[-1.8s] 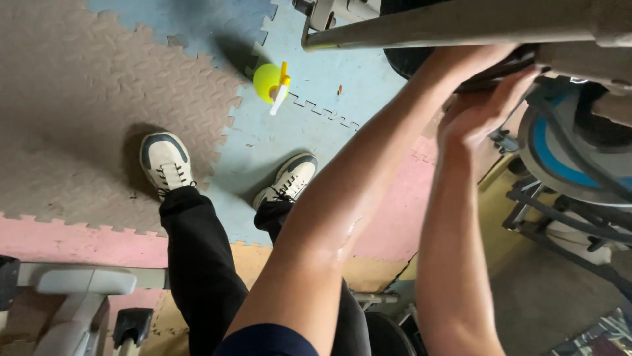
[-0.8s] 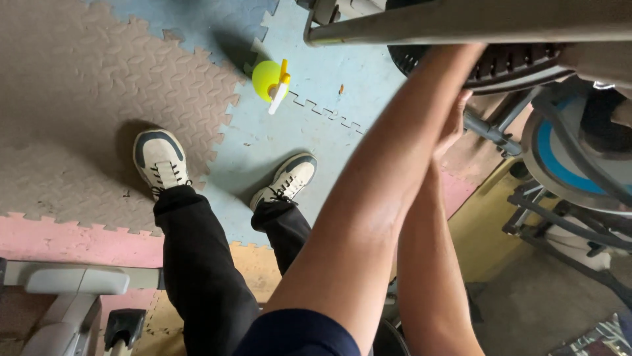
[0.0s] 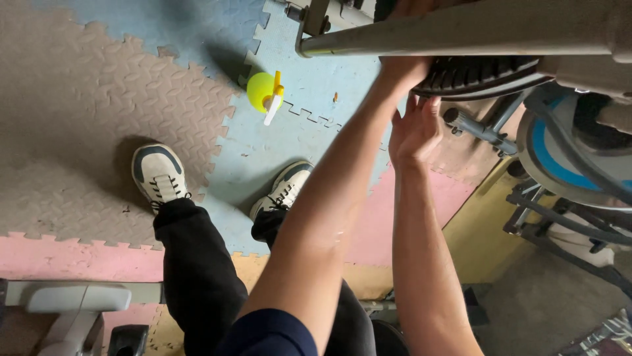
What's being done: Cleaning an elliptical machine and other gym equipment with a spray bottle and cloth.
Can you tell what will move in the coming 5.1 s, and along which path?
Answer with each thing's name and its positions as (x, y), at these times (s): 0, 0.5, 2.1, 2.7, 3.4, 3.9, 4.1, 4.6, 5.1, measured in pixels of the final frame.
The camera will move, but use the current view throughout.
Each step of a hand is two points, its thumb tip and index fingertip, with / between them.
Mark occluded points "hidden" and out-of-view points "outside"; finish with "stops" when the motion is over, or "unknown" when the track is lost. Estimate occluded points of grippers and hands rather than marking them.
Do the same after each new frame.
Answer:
yellow-green spray bottle with white trigger head: (264, 93) (264, 93) (264, 93) (264, 93) (267, 91) (209, 184) hidden hidden hidden
dirty grey-brown cleaning cloth: hidden hidden (485, 52) (336, 146) (297, 172) (280, 296) outside hidden hidden
left hand: (432, 30)/(433, 27) (533, 18)/(526, 28) (457, 16)/(451, 12) (331, 132)/(330, 124) (286, 107)/(275, 99) (247, 248)/(264, 195) outside unknown
right hand: (437, 99)/(433, 71) (488, 85)/(476, 66) (452, 104)/(451, 78) (376, 108)/(372, 95) (314, 157)/(312, 166) (271, 266)/(281, 229) outside unknown

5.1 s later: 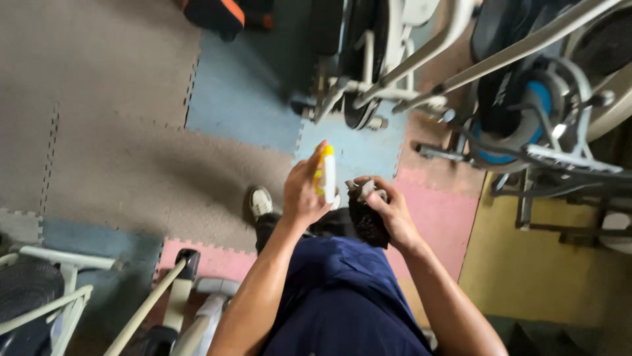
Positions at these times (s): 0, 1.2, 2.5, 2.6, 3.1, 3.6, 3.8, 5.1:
yellow-green spray bottle with white trigger head: (325, 175) (392, 9) (476, 1) (476, 0) (464, 6) outside outside (416, 137)
dirty grey-brown cleaning cloth: (367, 214) (459, 80) outside outside outside outside outside (424, 65)
left hand: (336, 182)/(320, 143) outside outside outside outside outside outside (433, 120)/(434, 90)
right hand: (366, 196)/(355, 183) (514, 69)/(469, 39) outside outside outside unknown

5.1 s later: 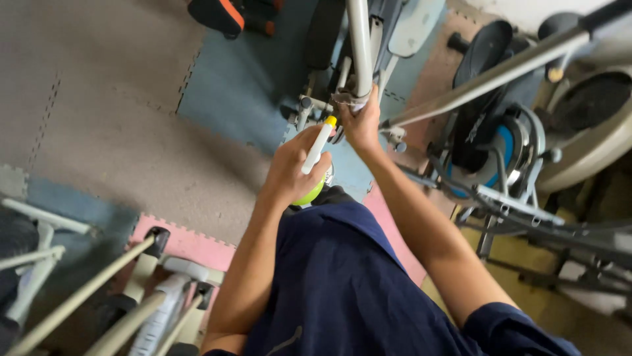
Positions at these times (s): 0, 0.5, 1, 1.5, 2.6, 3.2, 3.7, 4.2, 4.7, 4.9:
yellow-green spray bottle with white trigger head: (315, 163) (304, 167) (279, 182) (284, 178) (296, 170) (293, 154) (280, 154) (268, 159) (267, 153) (271, 154)
dirty grey-brown cleaning cloth: (352, 100) (368, 159) (321, 96) (354, 96) (333, 115) (284, 93) (314, 98) (276, 122) (313, 112) (312, 116)
left hand: (325, 152)/(328, 128) (312, 163)/(315, 153) (288, 174)/(292, 151) (287, 174)/(285, 155) (300, 167)/(294, 155) (296, 153)/(290, 141) (284, 155)/(276, 141) (270, 158)/(264, 146) (270, 153)/(266, 143) (273, 154)/(269, 144)
right hand: (342, 102)/(355, 85) (374, 156)/(377, 144) (332, 120)/(313, 94) (351, 112)/(345, 104) (334, 125)/(326, 118) (295, 94)/(281, 82) (291, 110)/(288, 105) (282, 129)/(275, 125) (303, 121)/(304, 114) (304, 126)/(304, 119)

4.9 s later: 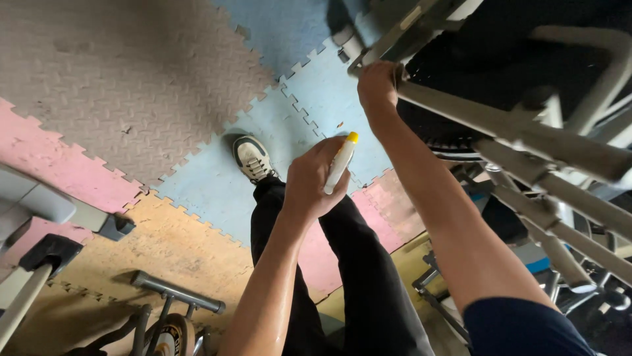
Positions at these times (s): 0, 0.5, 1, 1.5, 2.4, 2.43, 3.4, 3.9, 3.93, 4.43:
yellow-green spray bottle with white trigger head: (339, 165) (350, 174) (337, 165) (442, 278) hidden hidden hidden hidden hidden hidden
dirty grey-brown cleaning cloth: (398, 74) (444, 89) (383, 64) (498, 108) outside outside outside outside outside outside
left hand: (344, 168)/(347, 138) (351, 177)/(356, 146) (345, 164)/(346, 139) (473, 274)/(471, 240) unknown
right hand: (370, 82)/(378, 68) (423, 123)/(429, 97) (366, 82)/(364, 61) (497, 161)/(490, 145) outside outside outside outside outside outside

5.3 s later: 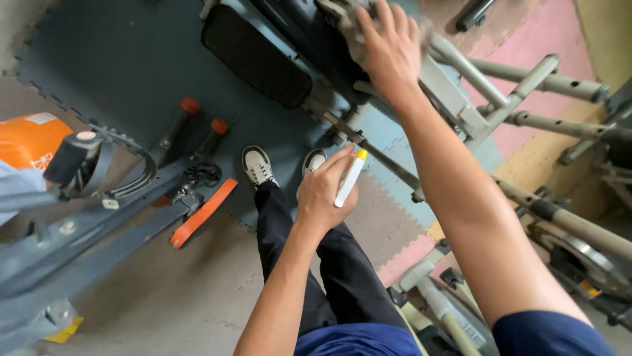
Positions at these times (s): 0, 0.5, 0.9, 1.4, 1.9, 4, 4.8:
yellow-green spray bottle with white trigger head: (350, 179) (331, 148) (301, 137) (308, 137) (327, 149) (240, 105) (216, 121)
dirty grey-brown cleaning cloth: (357, 35) (415, 72) (314, 7) (382, 78) (370, 71) hidden outside
left hand: (350, 179)/(354, 156) (332, 147)/(337, 123) (303, 133)/(306, 112) (314, 131)/(318, 113) (332, 143)/(336, 126) (242, 94)/(236, 76) (217, 111)/(214, 92)
right hand: (369, 40)/(364, 3) (409, 87)/(427, 50) (328, 7)/outside (371, 106)/(364, 85) (358, 97)/(356, 85) outside outside

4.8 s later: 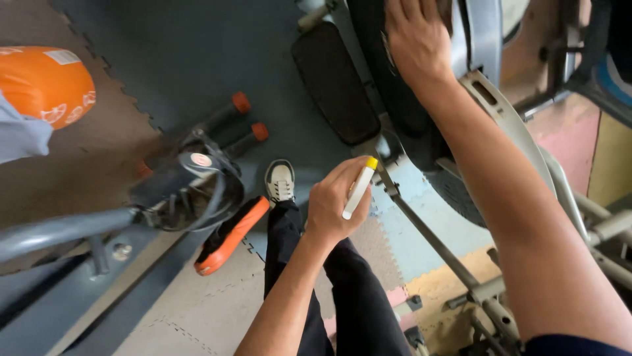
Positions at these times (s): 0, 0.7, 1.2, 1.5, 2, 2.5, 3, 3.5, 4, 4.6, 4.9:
yellow-green spray bottle with white trigger head: (358, 189) (376, 78) (357, 67) (337, 60) (312, 48) (300, 8) (295, 20) (297, 21) (303, 30) stops
dirty grey-brown cleaning cloth: (442, 15) (394, 43) outside outside outside outside outside outside outside (363, 10) outside
left hand: (365, 179)/(367, 156) (377, 74)/(378, 59) (362, 56)/(359, 37) (343, 50)/(337, 28) (316, 36)/(314, 23) outside (299, 9)/outside (299, 12)/outside (305, 19)/(303, 3) stops
right hand: (399, 36)/(398, 9) (408, 75)/(394, 49) outside unknown

